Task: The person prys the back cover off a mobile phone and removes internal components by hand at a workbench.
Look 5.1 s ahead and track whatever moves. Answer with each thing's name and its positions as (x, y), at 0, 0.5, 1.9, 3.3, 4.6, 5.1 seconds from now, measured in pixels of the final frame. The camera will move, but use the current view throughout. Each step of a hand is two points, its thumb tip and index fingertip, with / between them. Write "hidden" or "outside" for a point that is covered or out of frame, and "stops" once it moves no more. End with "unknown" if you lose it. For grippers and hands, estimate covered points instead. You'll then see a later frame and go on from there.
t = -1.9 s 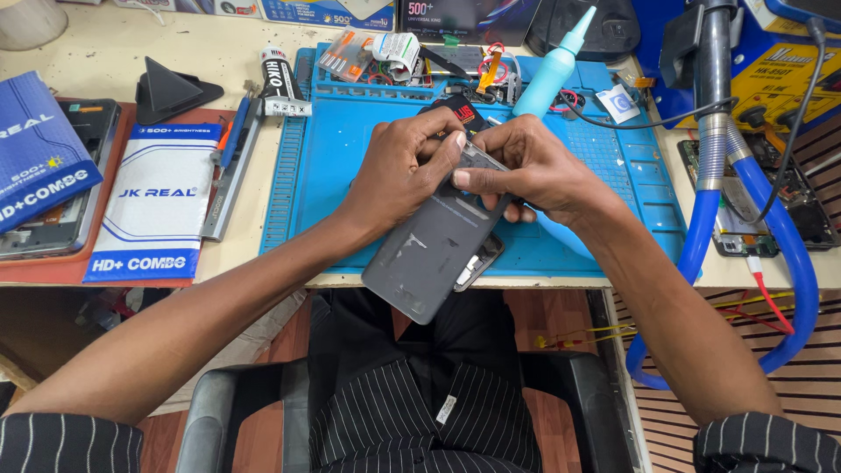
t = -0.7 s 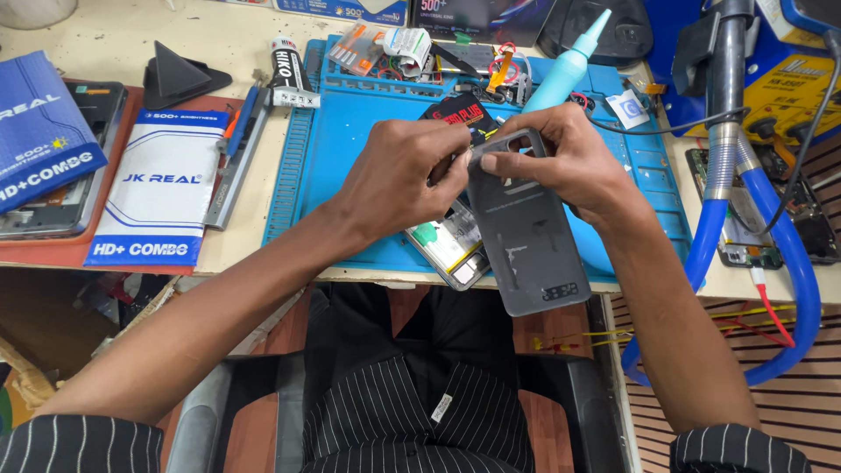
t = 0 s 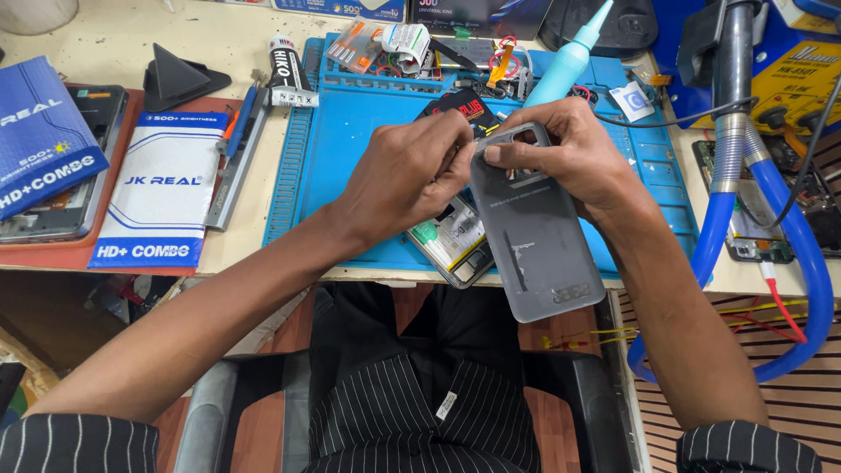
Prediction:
dark grey phone back cover: (532, 223) (529, 221) (519, 211) (519, 216) (517, 218) (524, 223)
left hand: (472, 153)/(458, 148) (472, 140)/(461, 142) (471, 148)/(474, 135) (468, 139)/(461, 132) (468, 129)/(458, 129) (458, 91)/(417, 132)

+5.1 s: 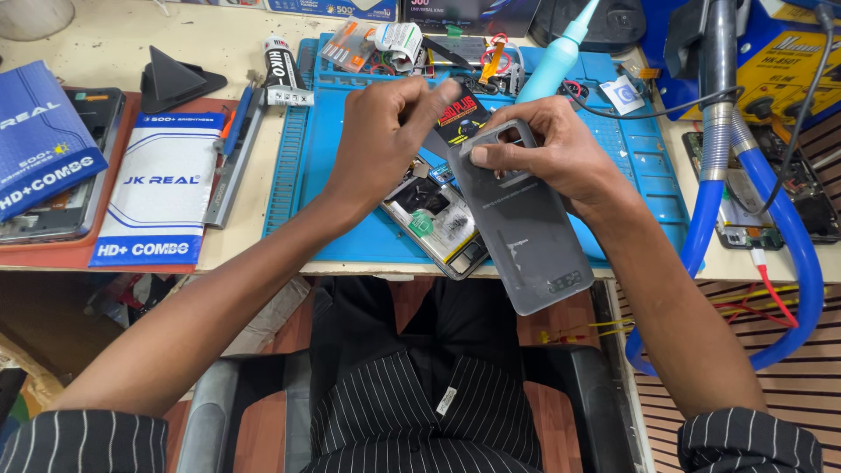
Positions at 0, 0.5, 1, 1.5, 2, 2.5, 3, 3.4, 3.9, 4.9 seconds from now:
dark grey phone back cover: (520, 217) (520, 207) (517, 215) (522, 219) (505, 226) (500, 224) (500, 223) (496, 223) (489, 230) (487, 230)
left hand: (452, 88)/(413, 129) (464, 147)/(461, 144) (473, 129)/(466, 147) (469, 151)/(458, 154) (472, 135)/(453, 156) (455, 138)/(446, 149) (465, 120)/(456, 144) (462, 145)/(453, 150) (467, 125)/(456, 145) (463, 114)/(448, 148)
right hand: (479, 163)/(479, 155) (480, 156)/(480, 147) (479, 153)/(482, 151) (477, 165)/(480, 156) (473, 163)/(470, 157) (478, 153)/(467, 153) (476, 140)/(466, 152) stops

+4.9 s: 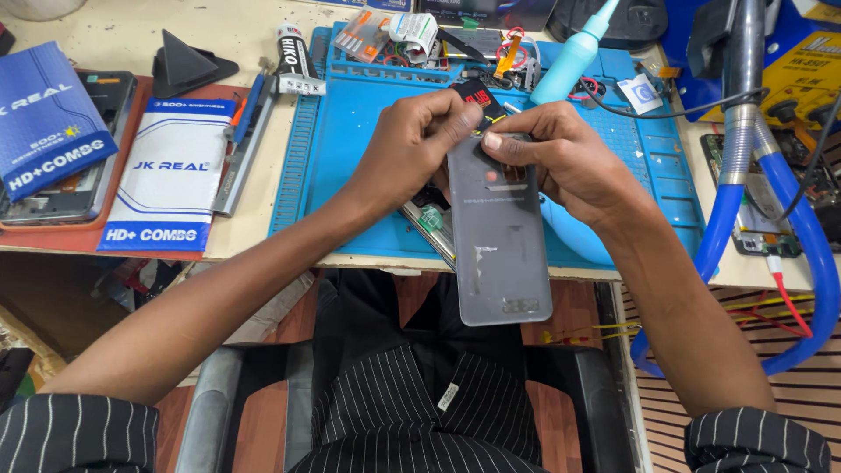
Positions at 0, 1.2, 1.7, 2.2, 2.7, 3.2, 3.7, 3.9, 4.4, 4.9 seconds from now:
dark grey phone back cover: (498, 229) (510, 229) (507, 233) (512, 233) (524, 215) (517, 205) (517, 191) (519, 194) (520, 210) (520, 216)
left hand: (479, 110)/(462, 144) (480, 139)/(470, 128) (472, 119)/(466, 114) (448, 111)/(472, 102) (481, 149)/(482, 133) (477, 132)/(466, 134) (477, 136)/(484, 122) (462, 135)/(475, 128) (478, 133)/(471, 142) (475, 139)/(466, 151)
right hand: (490, 140)/(479, 150) (487, 160)/(479, 153) (480, 167)/(477, 161) (492, 190)/(482, 173) (492, 167)/(490, 149) (483, 160)/(482, 144) (494, 145)/(490, 134) (493, 146)/(490, 142) (488, 165)/(489, 157) (487, 168)/(486, 159)

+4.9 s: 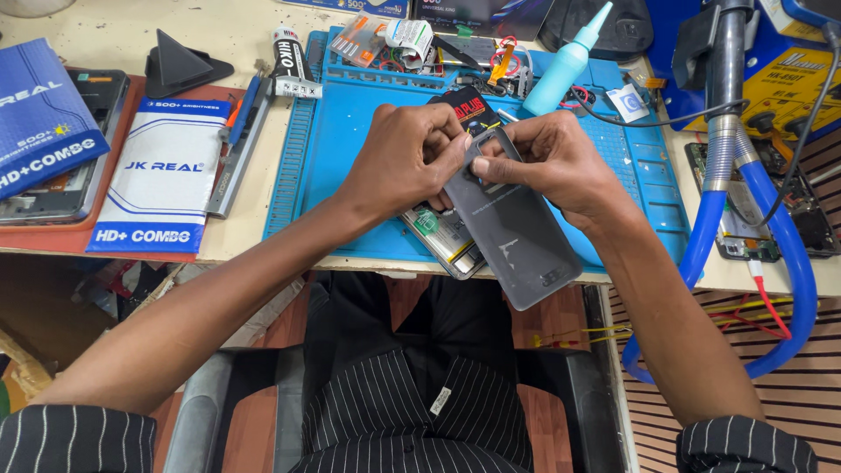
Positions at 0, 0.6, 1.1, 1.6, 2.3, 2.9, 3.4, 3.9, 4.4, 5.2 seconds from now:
dark grey phone back cover: (513, 219) (519, 216) (523, 219) (524, 219) (522, 218) (520, 217) (524, 217) (525, 218) (525, 218) (530, 227)
left hand: (469, 143)/(459, 155) (462, 126)/(468, 144) (470, 151)/(457, 140) (469, 147)/(456, 138) (468, 136)/(455, 137) (475, 124)/(469, 129) (461, 118)/(455, 128) (452, 102)/(452, 112) (440, 88)/(446, 106) (456, 97)/(446, 115)
right hand: (480, 172)/(479, 163) (485, 170)/(483, 160) (483, 174)/(487, 167) (482, 173)/(488, 169) (481, 171)/(486, 165) (483, 169)/(482, 164) (481, 172)/(483, 168) (482, 167)/(487, 173) (483, 173)/(485, 170) (484, 185)/(481, 185)

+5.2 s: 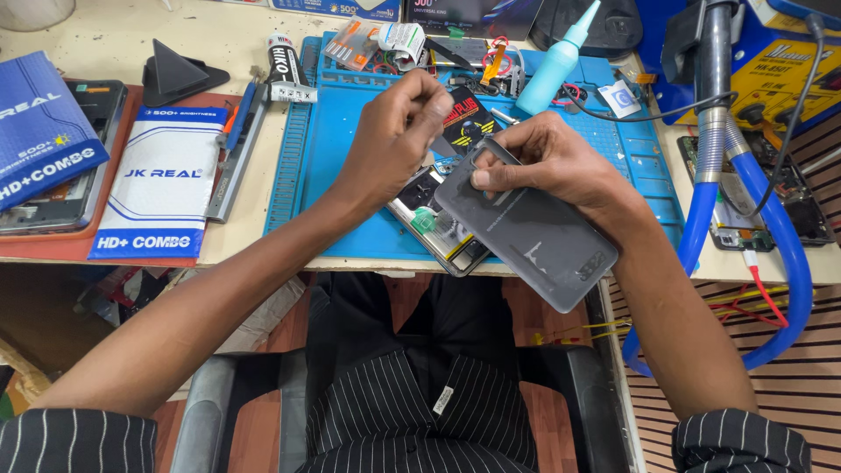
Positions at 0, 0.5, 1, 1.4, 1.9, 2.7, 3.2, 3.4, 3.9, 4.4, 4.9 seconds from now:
dark grey phone back cover: (526, 225) (525, 229) (519, 237) (519, 235) (520, 234) (507, 202) (512, 217) (514, 211) (512, 217) (512, 208) (515, 221)
left hand: (449, 98)/(441, 116) (464, 116)/(466, 114) (479, 153)/(470, 154) (477, 143)/(465, 143) (475, 145)/(465, 138) (466, 132)/(467, 138) (468, 181)/(452, 172) (466, 151)/(458, 165) (468, 158)/(457, 164) (460, 151)/(460, 155) (469, 163)/(457, 170)
right hand: (479, 185)/(477, 184) (479, 187)/(476, 187) (470, 192)/(478, 194) (471, 189)/(471, 191) (472, 184)/(469, 183) (503, 108)/(475, 155) (482, 193)/(480, 174) (489, 183)/(480, 161) (482, 186)/(476, 165) (485, 175)/(478, 157) (483, 187)/(478, 168)

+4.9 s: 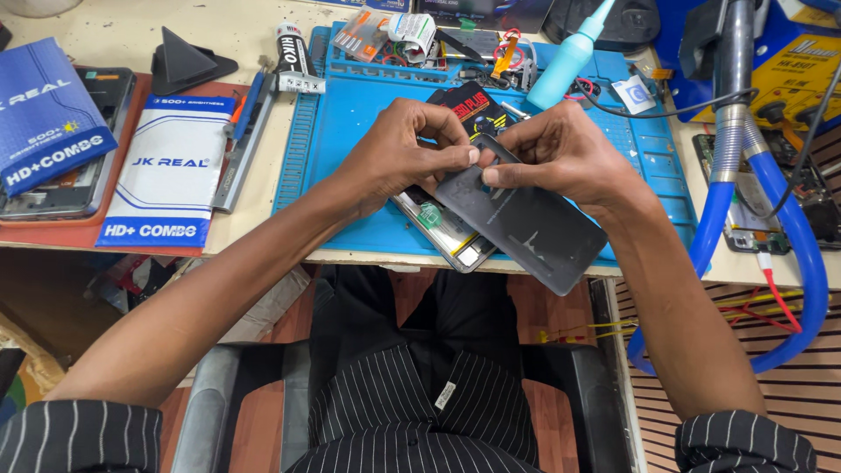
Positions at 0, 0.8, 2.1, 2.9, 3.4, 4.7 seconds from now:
dark grey phone back cover: (520, 217) (508, 190) (513, 208) (509, 205) (503, 207) (495, 214)
left hand: (476, 157)/(463, 164) (466, 142)/(469, 138) (468, 159)/(463, 154) stops
right hand: (489, 182)/(484, 162) (485, 157)/(487, 121) (477, 148)/(477, 132) (480, 136)/(483, 135) (504, 111)/(498, 115) (573, 67)/(564, 78)

